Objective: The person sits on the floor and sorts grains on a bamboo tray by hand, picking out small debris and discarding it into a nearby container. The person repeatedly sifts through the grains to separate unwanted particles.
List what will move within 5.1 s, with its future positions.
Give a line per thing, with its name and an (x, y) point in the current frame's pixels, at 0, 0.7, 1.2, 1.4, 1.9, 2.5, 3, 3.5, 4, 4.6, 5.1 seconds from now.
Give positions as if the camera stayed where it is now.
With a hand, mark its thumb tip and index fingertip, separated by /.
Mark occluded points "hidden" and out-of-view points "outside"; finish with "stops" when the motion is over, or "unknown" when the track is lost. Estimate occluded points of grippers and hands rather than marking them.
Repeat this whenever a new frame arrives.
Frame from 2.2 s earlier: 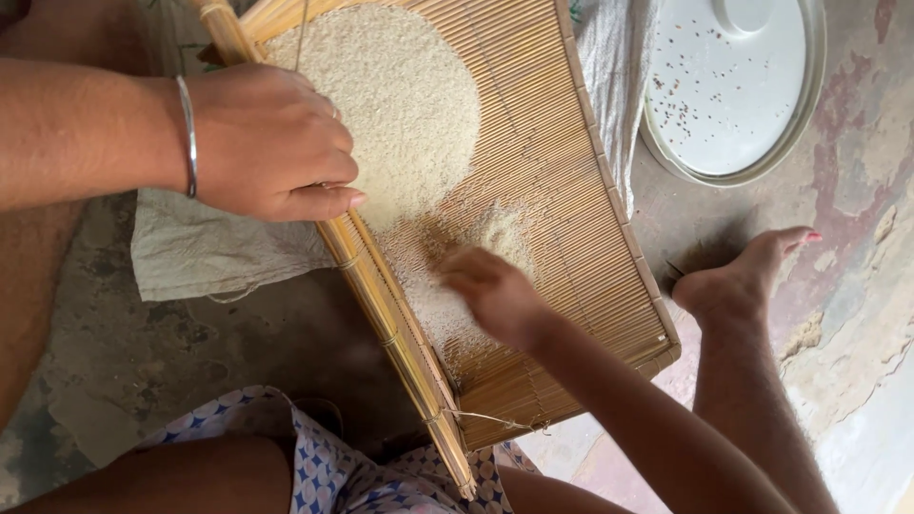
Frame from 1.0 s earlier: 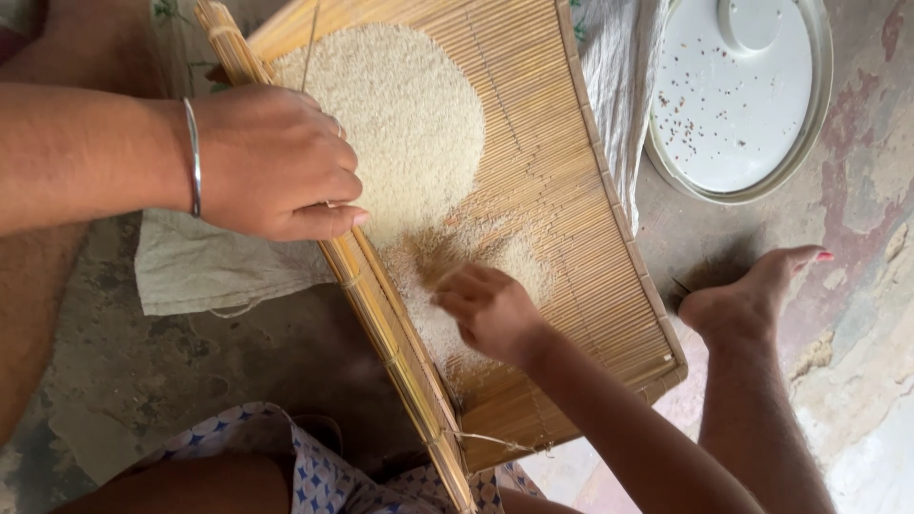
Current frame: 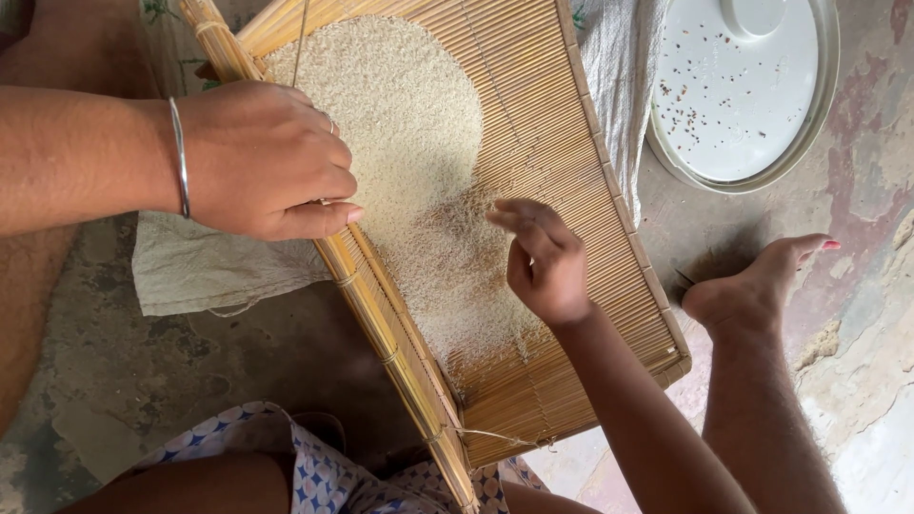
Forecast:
right hand: (532, 226)/(493, 219) (502, 233)/(458, 204) (391, 235)/(370, 212) (400, 272)/(395, 264) (515, 227)/(482, 225) (491, 239)/(461, 216) (430, 213)/(407, 200) (522, 214)/(492, 208) (505, 217)/(481, 190) (413, 277)/(400, 255) (515, 234)/(483, 246)

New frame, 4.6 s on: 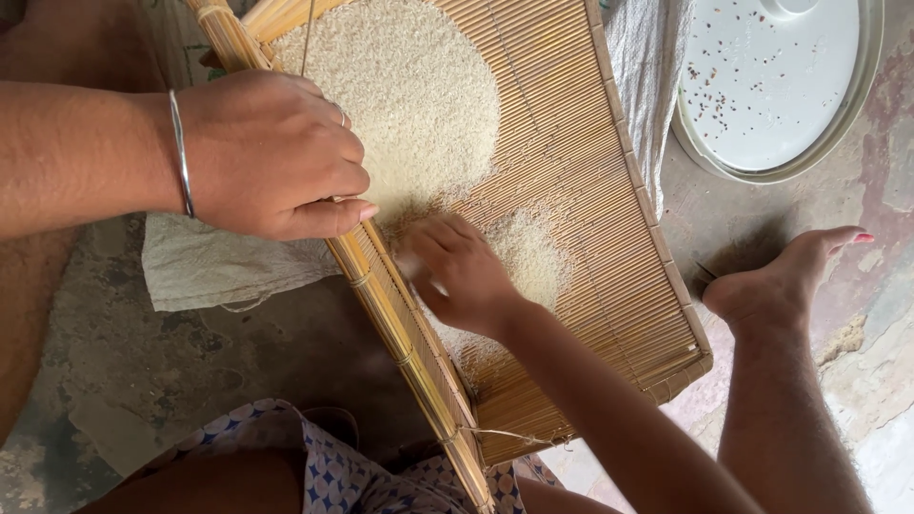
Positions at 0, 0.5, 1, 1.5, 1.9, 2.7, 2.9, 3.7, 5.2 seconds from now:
right hand: (422, 276)/(409, 253) (527, 234)/(493, 246) (531, 216)/(495, 177) (437, 238)/(396, 225) (468, 289)/(444, 298) (528, 210)/(509, 203) (535, 216)/(506, 204) (435, 263)/(403, 257) (499, 215)/(485, 180)

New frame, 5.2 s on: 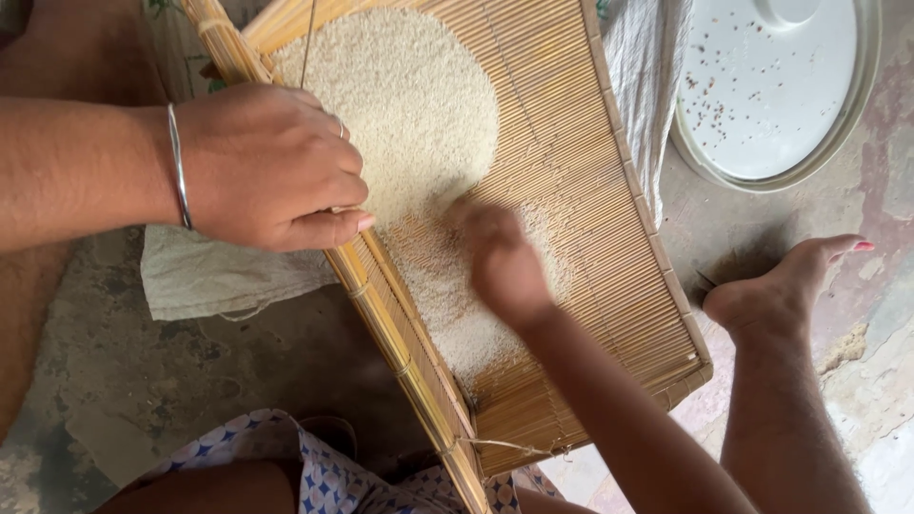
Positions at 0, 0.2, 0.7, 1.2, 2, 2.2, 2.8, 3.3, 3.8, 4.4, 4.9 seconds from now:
bamboo winnowing tray: (497, 214) (493, 216) (489, 222) (489, 218) (492, 217) (490, 217) (491, 214) (493, 212) (481, 224) stops
left hand: (363, 224)/(315, 206) (360, 229)/(316, 212) (356, 235)/(312, 216) (352, 230)/(316, 213) (357, 227)/(315, 210) (357, 228)/(314, 211) (359, 225)/(314, 208) (356, 226)/(310, 208) (355, 229)/(336, 211) (350, 227)/(320, 212) (350, 232)/(310, 216)
right hand: (500, 225)/(485, 191) (425, 274)/(409, 256) (492, 228)/(473, 230) (543, 199)/(515, 199) (486, 237)/(459, 250) (475, 201)/(459, 198) (466, 199)/(466, 203) (538, 193)/(529, 197) (730, 133)/(730, 129) (451, 196)/(436, 192) (505, 219)/(486, 222)

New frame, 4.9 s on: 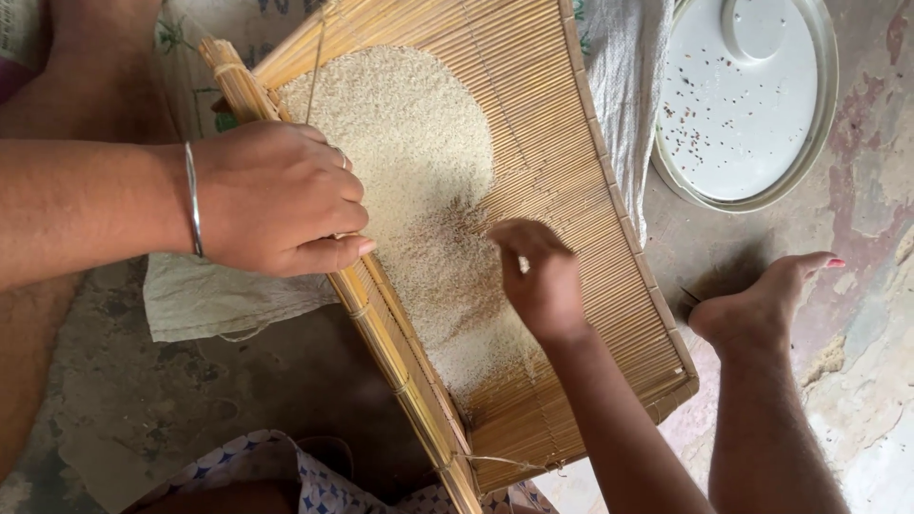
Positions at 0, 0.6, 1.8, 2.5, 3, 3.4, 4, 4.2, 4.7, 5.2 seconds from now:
left hand: (363, 251)/(324, 236) (365, 246)/(330, 230) (359, 247)/(340, 230) (362, 241)/(332, 227) (362, 242)/(325, 225) (363, 231)/(324, 217) (371, 241)/(334, 227) (367, 242)/(328, 227) stops
right hand: (510, 235)/(492, 237) (423, 249)/(417, 246) (667, 166)/(661, 160) (452, 285)/(419, 289) (410, 290)/(411, 288) (515, 249)/(484, 250) (527, 236)/(512, 203) (463, 292)/(429, 295) (465, 310)/(436, 318) (472, 234)/(452, 236)

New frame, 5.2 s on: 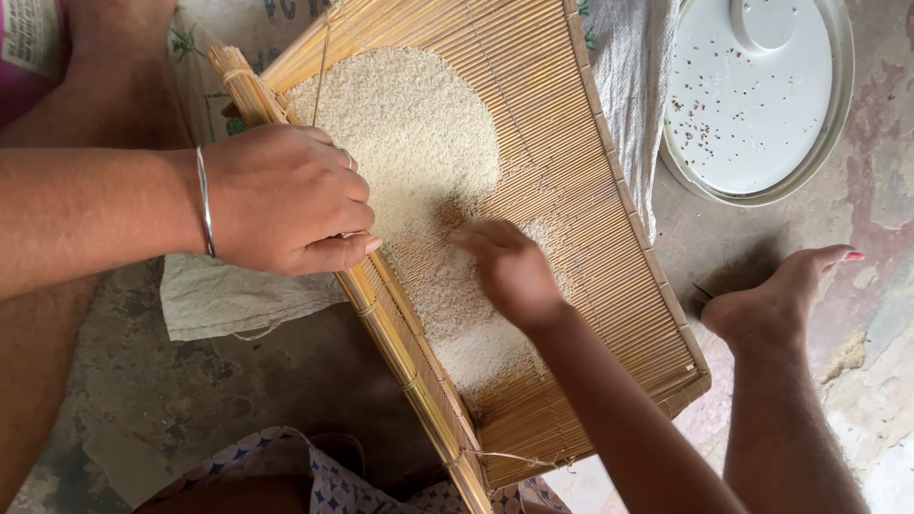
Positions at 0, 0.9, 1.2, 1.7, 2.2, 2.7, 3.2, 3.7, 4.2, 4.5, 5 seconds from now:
right hand: (477, 233)/(457, 234) (515, 248)/(480, 216) (445, 241)/(414, 224) (517, 227)/(495, 232) (537, 204)/(526, 177) (413, 251)/(390, 237) (495, 241)/(474, 246) (545, 218)/(521, 211) (441, 285)/(412, 284) (392, 246)/(376, 219) (515, 245)/(484, 240)

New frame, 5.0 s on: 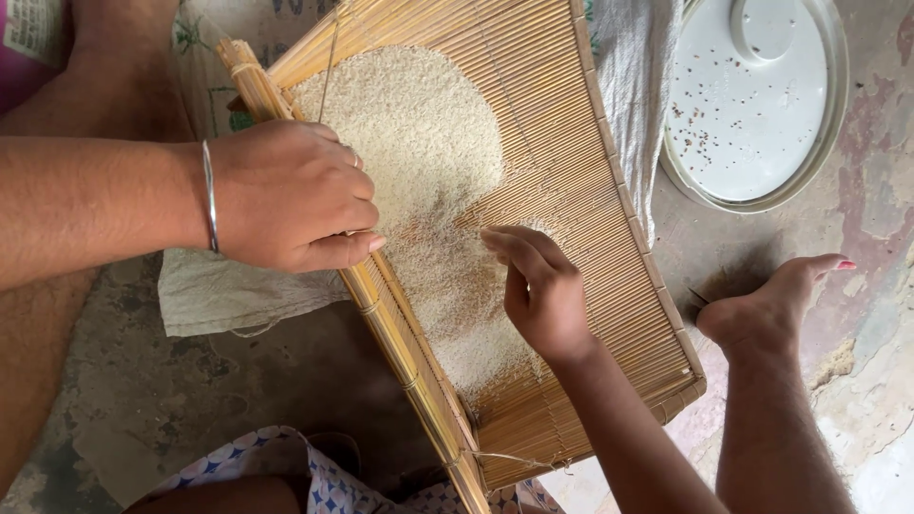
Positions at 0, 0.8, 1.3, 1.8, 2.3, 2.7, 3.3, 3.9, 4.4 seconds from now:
right hand: (519, 247)/(489, 242) (453, 277)/(414, 277) (464, 242)/(457, 250) (542, 233)/(511, 220) (452, 270)/(415, 272) (437, 273)/(387, 247) (445, 220)/(409, 209) (536, 212)/(512, 208) (499, 162)/(501, 156)

